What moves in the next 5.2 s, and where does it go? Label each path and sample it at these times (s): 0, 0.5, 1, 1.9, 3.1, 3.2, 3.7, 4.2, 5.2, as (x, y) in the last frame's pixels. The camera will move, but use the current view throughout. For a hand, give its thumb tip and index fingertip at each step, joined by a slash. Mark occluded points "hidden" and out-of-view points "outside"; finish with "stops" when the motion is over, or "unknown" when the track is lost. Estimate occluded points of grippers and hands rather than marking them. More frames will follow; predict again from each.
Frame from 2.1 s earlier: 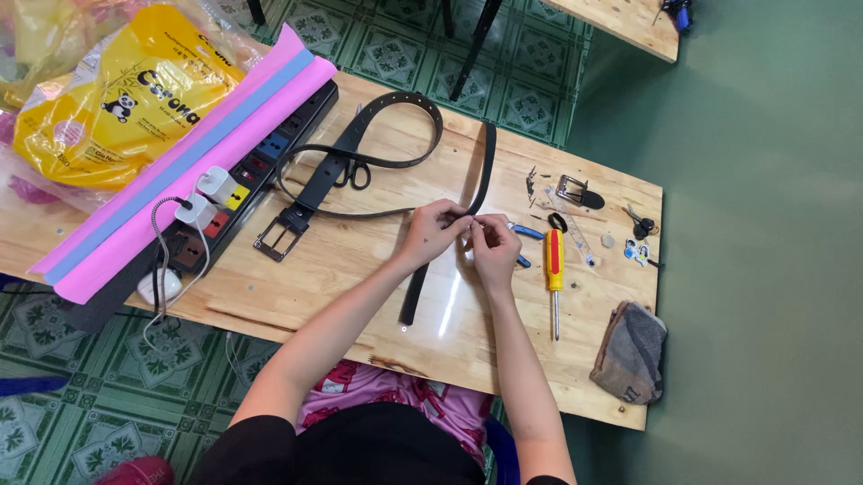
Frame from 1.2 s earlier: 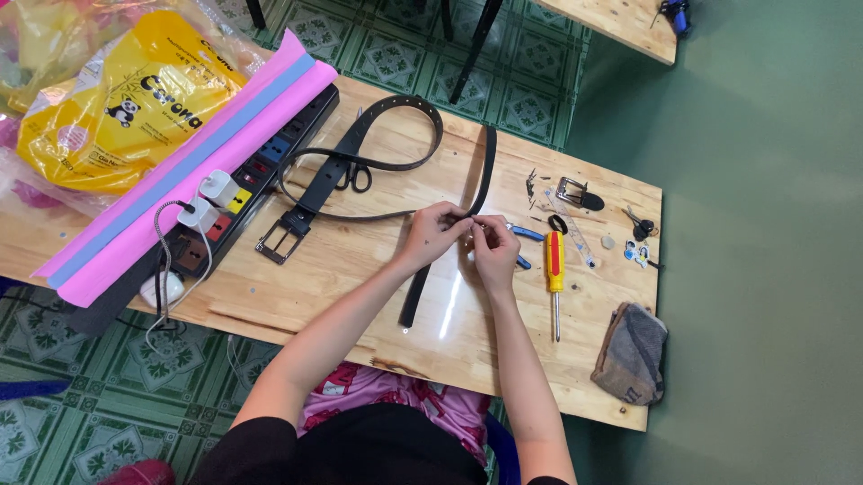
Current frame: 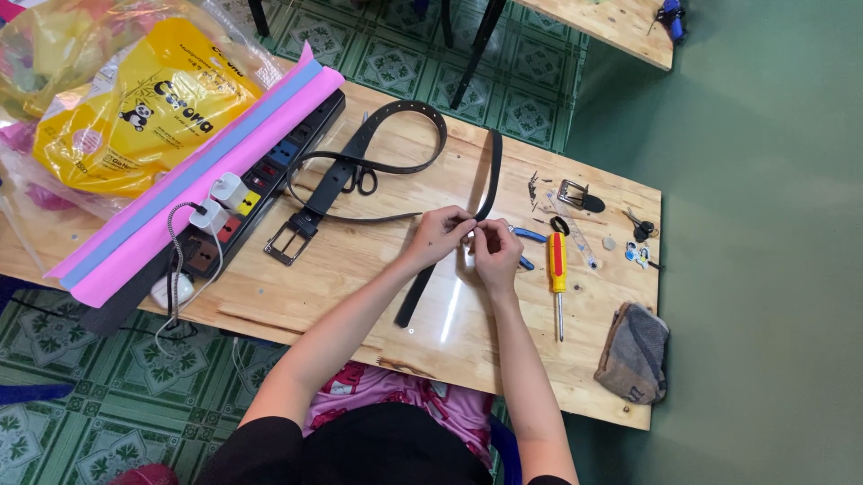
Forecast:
short black leather strap: (467, 225) (466, 226) (464, 218) (511, 233) stops
left hand: (472, 222)/(475, 221) (471, 225)/(473, 220) (472, 223)/(473, 216) (463, 284)/(460, 287) (473, 285)/(464, 292) (475, 286)/(465, 292) (471, 284)/(468, 287) stops
right hand: (474, 227)/(474, 226) (474, 231)/(473, 229) (482, 228)/(478, 219) (479, 141)/(472, 158) (505, 139)/(470, 155) (505, 139)/(467, 155) (502, 142)/(466, 157) (500, 143)/(466, 156) (488, 144)/(463, 159)

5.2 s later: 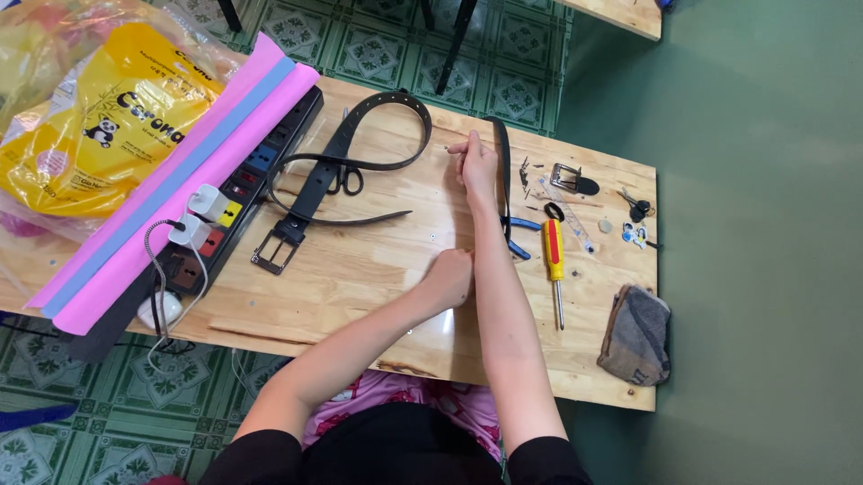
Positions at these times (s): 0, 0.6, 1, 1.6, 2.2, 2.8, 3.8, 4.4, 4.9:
right hand: (475, 131)/(450, 149) (475, 134)/(456, 147) (463, 137)/(456, 160) (469, 130)/(455, 163) (469, 131)/(456, 165) (472, 131)/(458, 165) (464, 134)/(447, 140) (471, 141)/(456, 144) (470, 139)/(453, 144)

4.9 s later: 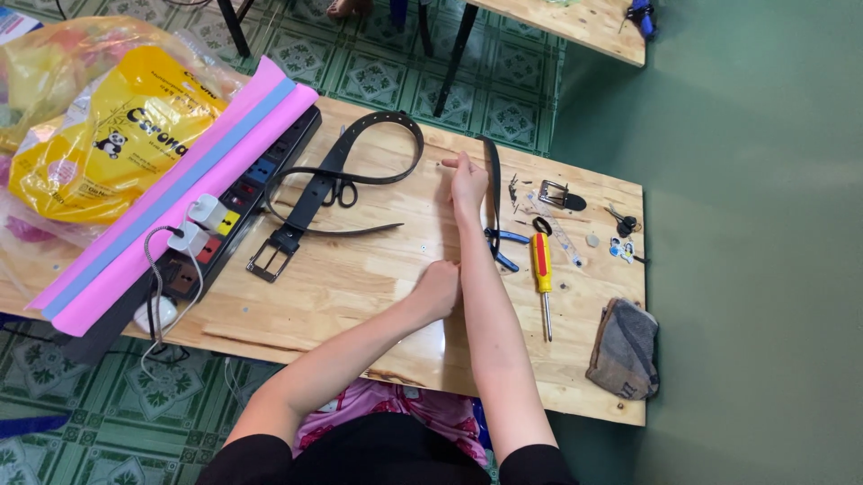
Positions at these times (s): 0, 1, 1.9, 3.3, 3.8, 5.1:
short black leather strap: (496, 233) (483, 246) (443, 233) (453, 240) stops
left hand: (456, 289)/(453, 292) (472, 258)/(480, 251) (458, 228)/(454, 226) (470, 250)/(461, 235) (463, 244)/(459, 235) (456, 233)/(459, 234)
right hand: (460, 156)/(445, 161) (698, 55)/(673, 11) (479, 246)/(486, 234) (499, 236)/(500, 232) (563, 230)/(561, 226) (577, 251)/(574, 244)

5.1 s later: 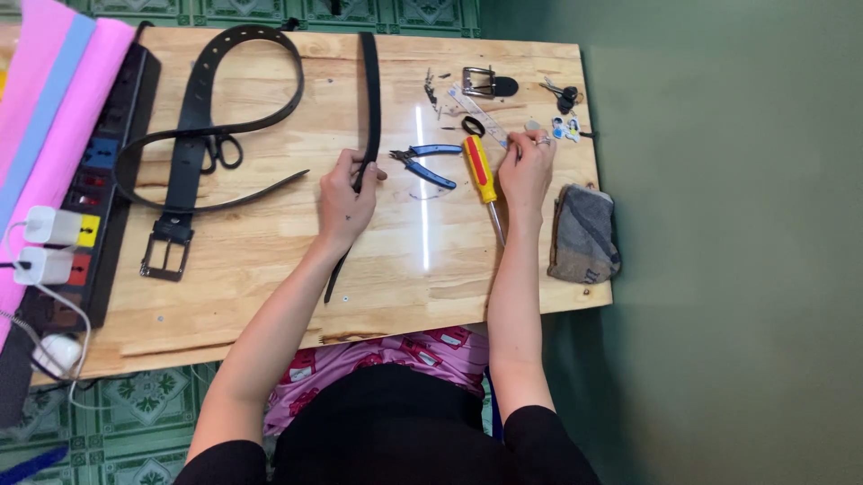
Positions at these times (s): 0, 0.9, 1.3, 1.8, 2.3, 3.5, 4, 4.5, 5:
blue-handled cutting pliers: (423, 160) (423, 160) (423, 160) (412, 165) (421, 160) (402, 170) stops
left hand: (369, 165)/(371, 165) (353, 155)/(366, 153) (347, 155)/(362, 155) (342, 146)/(353, 145) (352, 147)/(363, 145) (360, 157)/(378, 158) (366, 157)/(381, 157) (368, 160)/(368, 166) (347, 161)/(355, 154)
right hand: (513, 146)/(509, 138) (482, 124)/(478, 117) (465, 129)/(462, 127) (414, 180)/(422, 167) (413, 168)/(420, 160) (390, 171)/(398, 150) stops

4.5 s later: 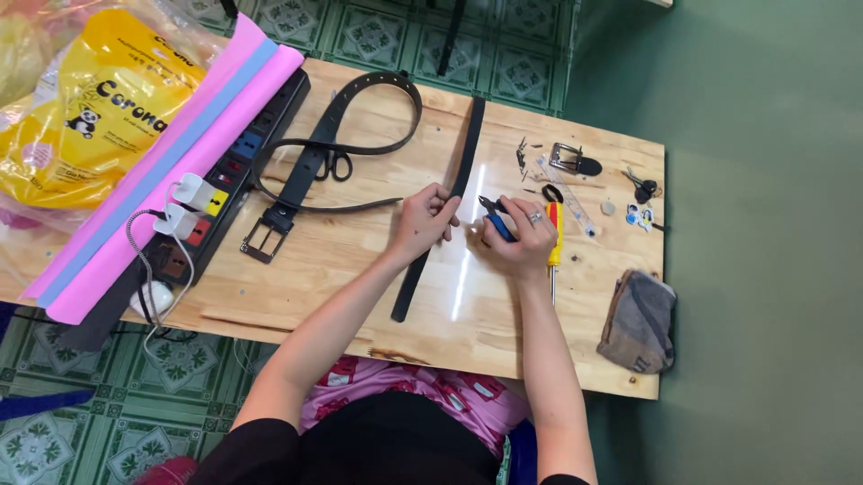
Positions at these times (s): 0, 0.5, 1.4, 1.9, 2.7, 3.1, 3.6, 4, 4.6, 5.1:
short black leather strap: (449, 209) (441, 208) (435, 207) (438, 202) (460, 205) (465, 219) (450, 205) (464, 210) (469, 215) (470, 218)
left hand: (457, 201)/(455, 206) (440, 197)/(447, 193) (450, 197)/(442, 198) (451, 197)/(451, 192) (461, 208)/(467, 196) (470, 221)/(475, 215) (461, 206)/(458, 193) (470, 215)/(473, 205) (475, 225)/(478, 208) (468, 215)/(473, 211)
right hand: (481, 215)/(499, 198) (480, 216)/(497, 197) (478, 220)/(490, 201) (481, 215)/(498, 196) (485, 223)/(498, 196) (466, 226)/(490, 197) (484, 213)/(495, 196) (477, 216)/(490, 197) (472, 224)/(488, 194) (463, 226)/(486, 190)

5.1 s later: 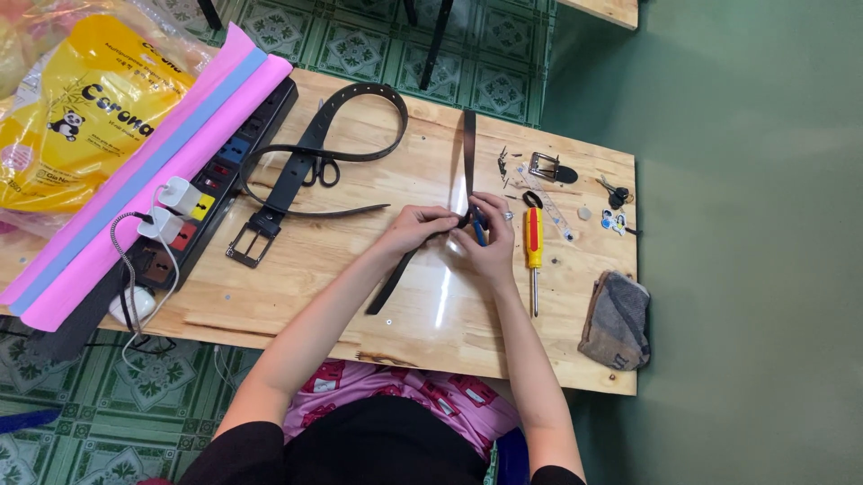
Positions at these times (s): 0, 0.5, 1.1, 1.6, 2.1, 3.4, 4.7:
short black leather strap: (456, 222) (454, 227) (457, 224) (463, 220) (456, 221) (446, 201) (446, 206)
left hand: (454, 220)/(458, 216) (455, 227)/(457, 222) (453, 223)/(456, 222) (458, 219)/(465, 222) (461, 233)/(469, 215) (445, 206)/(448, 193) (440, 203)/(449, 196)
right hand: (450, 229)/(471, 195) (449, 231)/(474, 194) (446, 228)/(467, 196) (454, 223)/(468, 202) (453, 231)/(470, 209) stops

